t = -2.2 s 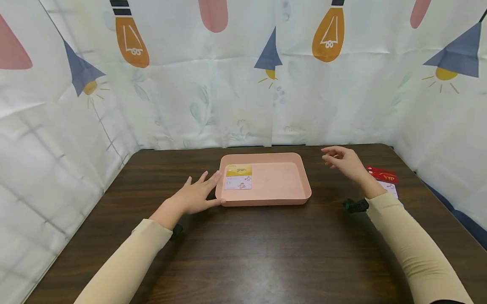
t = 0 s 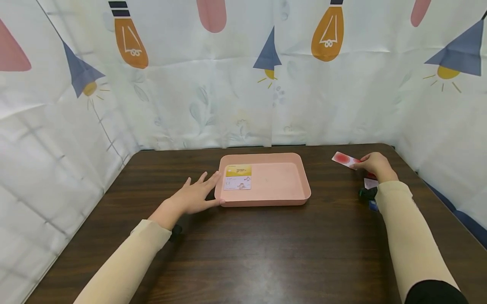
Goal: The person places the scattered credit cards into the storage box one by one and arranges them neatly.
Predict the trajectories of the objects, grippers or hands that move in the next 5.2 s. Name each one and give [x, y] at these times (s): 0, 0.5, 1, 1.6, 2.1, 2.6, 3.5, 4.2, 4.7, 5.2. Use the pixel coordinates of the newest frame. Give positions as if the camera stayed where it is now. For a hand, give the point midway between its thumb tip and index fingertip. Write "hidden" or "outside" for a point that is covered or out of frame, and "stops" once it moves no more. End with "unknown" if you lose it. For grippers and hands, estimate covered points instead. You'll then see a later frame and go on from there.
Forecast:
white card with red circles: [346, 160] [346, 159] [347, 159] [349, 158] [340, 158] [325, 160] [294, 172] [273, 177] [257, 180] [246, 184]
right hand: [354, 166] [354, 164] [357, 160] [358, 158] [348, 157] [334, 158] [302, 169] [279, 174] [262, 177] [251, 181]

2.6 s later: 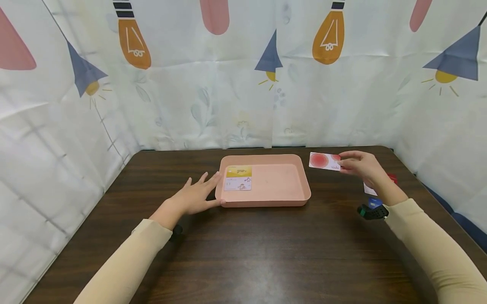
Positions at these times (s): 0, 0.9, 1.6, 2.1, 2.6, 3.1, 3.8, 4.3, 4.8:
white card with red circles: [326, 161] [294, 173] [274, 178] [258, 181] [247, 184] [241, 189] [239, 191] stops
right hand: [334, 160] [302, 170] [280, 175] [263, 178] [252, 181] [245, 185] [242, 187] [240, 190] [240, 194]

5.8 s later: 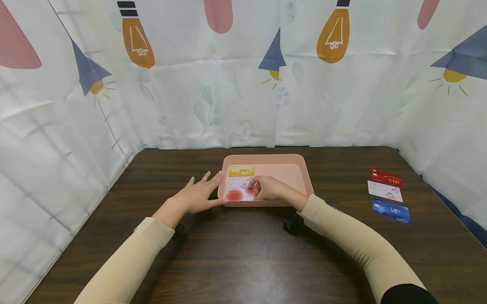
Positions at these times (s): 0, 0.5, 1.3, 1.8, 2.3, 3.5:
right hand: [245, 197] [245, 197] [249, 186] [268, 176] [296, 168] [369, 160]

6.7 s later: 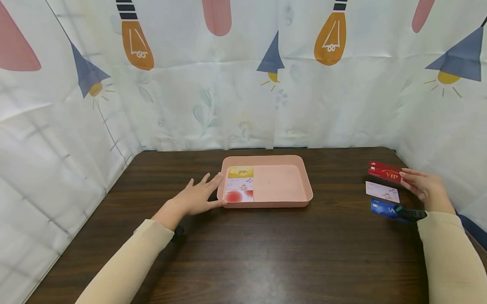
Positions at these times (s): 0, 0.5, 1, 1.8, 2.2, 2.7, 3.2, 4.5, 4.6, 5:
red VIP card: hidden hidden hidden [323, 163] [305, 162] [291, 161] [276, 164] [267, 167] stops

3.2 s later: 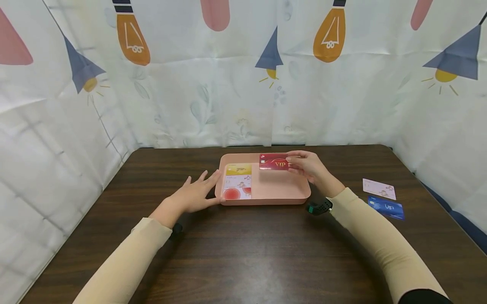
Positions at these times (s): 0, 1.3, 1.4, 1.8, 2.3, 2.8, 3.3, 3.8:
red VIP card: [274, 161] [265, 164] [265, 165] stops
right hand: [281, 156] [270, 159] [270, 160] [269, 160] [267, 165] stops

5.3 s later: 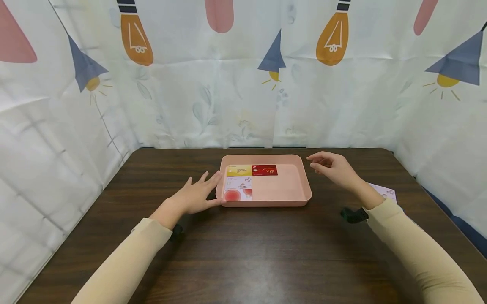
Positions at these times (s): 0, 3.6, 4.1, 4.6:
pale pink floral card: [384, 192] hidden [383, 182] [376, 169]

